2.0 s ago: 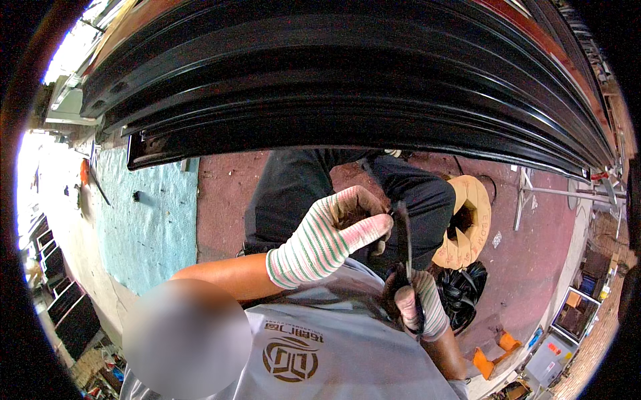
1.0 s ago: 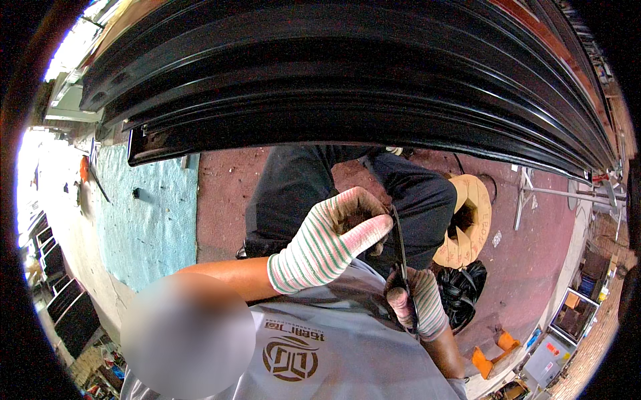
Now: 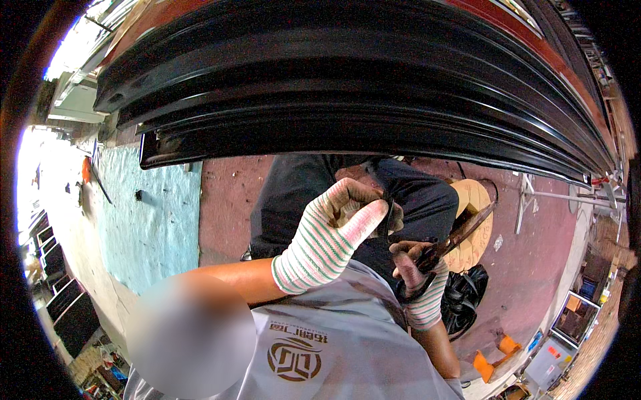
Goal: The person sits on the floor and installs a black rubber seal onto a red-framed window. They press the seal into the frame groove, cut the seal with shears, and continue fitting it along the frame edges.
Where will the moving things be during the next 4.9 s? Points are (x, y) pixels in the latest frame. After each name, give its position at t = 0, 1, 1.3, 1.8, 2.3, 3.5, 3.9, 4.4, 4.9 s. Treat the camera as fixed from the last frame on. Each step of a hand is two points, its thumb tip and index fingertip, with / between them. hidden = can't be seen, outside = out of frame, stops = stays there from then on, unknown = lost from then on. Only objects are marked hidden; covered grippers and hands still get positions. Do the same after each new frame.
large metal shears: (441, 250) (445, 253) (436, 255) (426, 252) (411, 267) (403, 268) (399, 269) stops
black rubber seal strip: (388, 212) (388, 240) (385, 240) (381, 217) (383, 210) (378, 212) stops
left hand: (379, 207)/(381, 205) (381, 221)/(385, 213) (381, 220)/(382, 222) (378, 220)/(381, 220) (378, 222)/(376, 219) (373, 221)/(372, 226) stops
right hand: (397, 255)/(407, 255) (389, 264)/(403, 260) (388, 270)/(397, 264) (409, 265)/(407, 263) (391, 293)/(393, 284) (373, 297)/(391, 297) (375, 300)/(382, 291) (373, 292)/(379, 285) (363, 296)/(375, 295)

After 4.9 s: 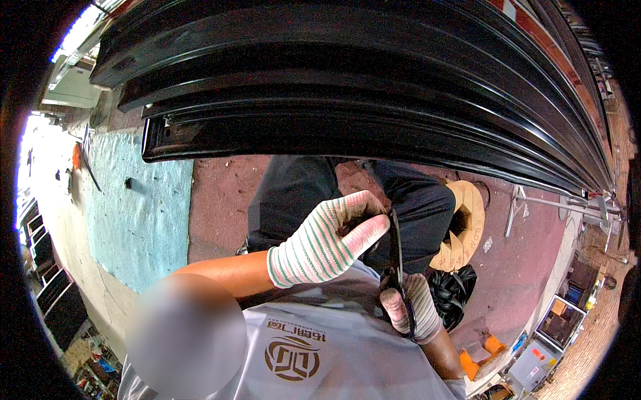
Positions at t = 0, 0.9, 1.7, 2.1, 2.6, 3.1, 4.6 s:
large metal shears: (398, 271) (402, 267) (404, 265) (401, 266) (396, 267) (400, 267) (441, 80)
black rubber seal strip: (388, 213) (394, 211) (395, 210) (395, 211) (391, 212) (394, 212) (385, 234)
left hand: (385, 224)/(383, 229) (389, 221)/(389, 226) (389, 222)/(394, 222) (389, 221)/(393, 219) (387, 223)/(386, 228) (388, 223)/(386, 226) (368, 231)/(376, 229)
right hand: (366, 297)/(377, 295) (379, 288)/(383, 289) (379, 287)/(384, 285) (374, 288)/(383, 285) (369, 289)/(380, 286) (376, 285)/(381, 287) (408, 141)/(411, 131)

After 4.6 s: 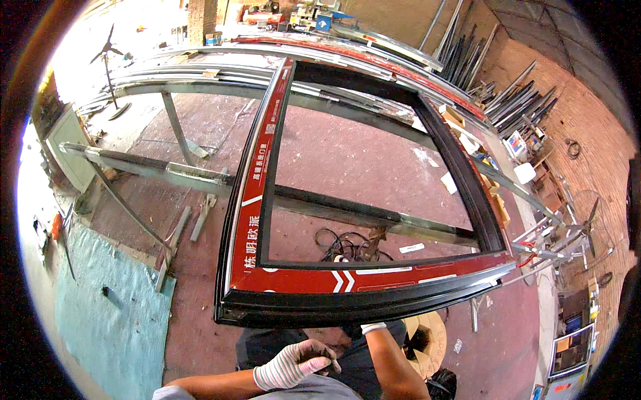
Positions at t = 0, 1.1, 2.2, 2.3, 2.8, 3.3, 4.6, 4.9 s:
black rubber seal strip: (338, 360) (336, 373) (332, 368) (335, 366) (326, 366) (321, 368) (351, 358) (346, 348)
left hand: (325, 359)/(332, 359) (206, 284)/(209, 258) (245, 287)/(286, 278) (244, 288)/(284, 278) (238, 291)/(283, 280) (237, 290)/(296, 281) (256, 308)/(300, 250) (271, 317)/(304, 267)
right hand: (352, 295)/(354, 287) (312, 319)/(303, 307) (322, 312)/(291, 266) (316, 313)/(292, 264) (290, 314)/(310, 264) (286, 311)/(309, 267) (362, 322)/(345, 307) (368, 315)/(342, 305)

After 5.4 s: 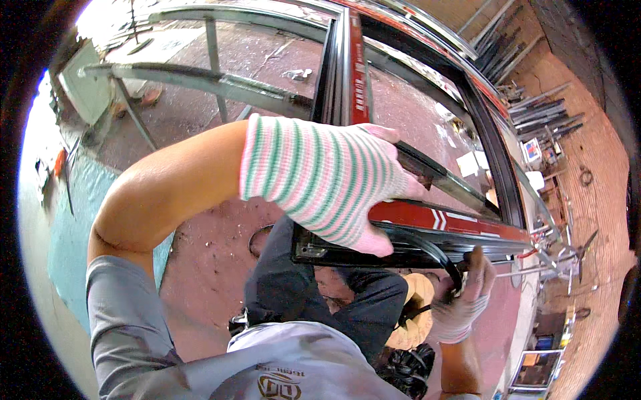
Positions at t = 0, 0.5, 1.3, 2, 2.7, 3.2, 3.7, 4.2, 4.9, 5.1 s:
black rubber seal strip: (443, 260) (491, 293) (478, 282) (477, 281) (470, 280) (465, 278) (464, 280) (467, 278) (462, 209) (477, 222)
left hand: (377, 243)/(412, 195) (330, 173)/(362, 126) (375, 167)/(372, 137) (349, 164)/(352, 126) (358, 93)/(347, 113) (419, 196)/(409, 164) (418, 184)/(412, 157) (441, 195)/(418, 162) (448, 196)/(439, 173) (449, 199)/(440, 175)
right hand: (449, 275)/(474, 246) (500, 253)/(512, 228) (485, 238)/(500, 205) (490, 230)/(501, 204) (490, 227)/(501, 203) (491, 221)/(491, 201) (479, 228)/(488, 208) (476, 226)/(486, 209) (474, 228)/(474, 208) (484, 240)/(492, 221)

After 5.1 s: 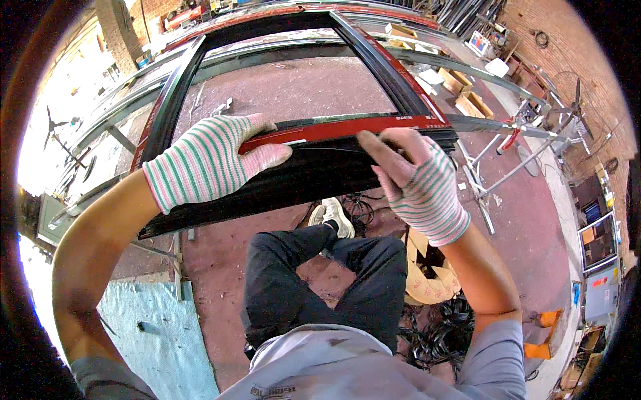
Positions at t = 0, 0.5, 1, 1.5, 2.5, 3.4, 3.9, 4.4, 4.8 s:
black rubber seal strip: (346, 150) (398, 214) (390, 212) (384, 213) (379, 215) (382, 217) (406, 209) (410, 211) (386, 214)
left hand: (280, 153)/(272, 134) (255, 161)/(239, 143) (244, 163)/(230, 146) (241, 167)/(218, 145) (211, 176)/(196, 153) (201, 174)/(202, 147) (316, 150)/(291, 145) (281, 157)/(265, 143) (235, 166)/(227, 138)
right hand: (378, 162)/(362, 136) (402, 151)/(379, 125) (404, 150)/(380, 124) (405, 147)/(385, 121) (409, 146)/(390, 121) (414, 145)/(392, 120) (416, 142)/(398, 117) (417, 146)/(397, 121) (403, 150)/(382, 123)

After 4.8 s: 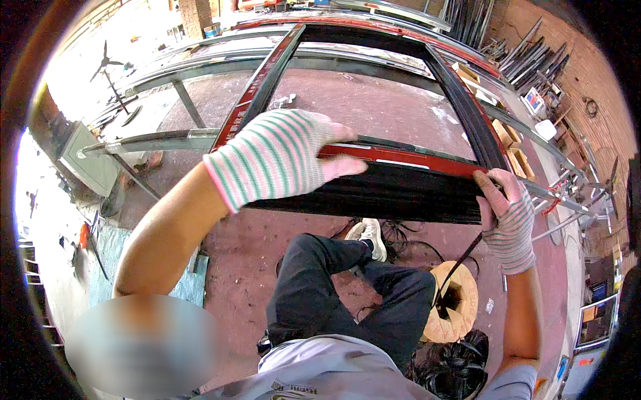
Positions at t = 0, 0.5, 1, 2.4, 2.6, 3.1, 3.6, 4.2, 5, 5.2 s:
black rubber seal strip: (471, 247) (478, 248) (518, 224) (512, 249) (501, 251) (489, 238) (360, 240) (489, 263) (512, 258) (510, 263)
left hand: (356, 169)/(345, 138) (428, 177)/(397, 152) (389, 177)/(381, 154) (541, 225)/(519, 220) (541, 214)/(519, 217) (529, 239)/(514, 236) (521, 248)/(499, 232) (539, 249)/(515, 254) (527, 245)/(510, 235) (531, 246)/(508, 233)
right hand: (485, 198)/(480, 172) (481, 193)/(476, 167) (513, 228)/(520, 201) (494, 310)/(494, 309) (513, 324)/(510, 323) (472, 309)/(484, 294) (361, 281)/(373, 253) (502, 279)/(509, 266) (413, 295)/(420, 285) (365, 247)/(375, 234)

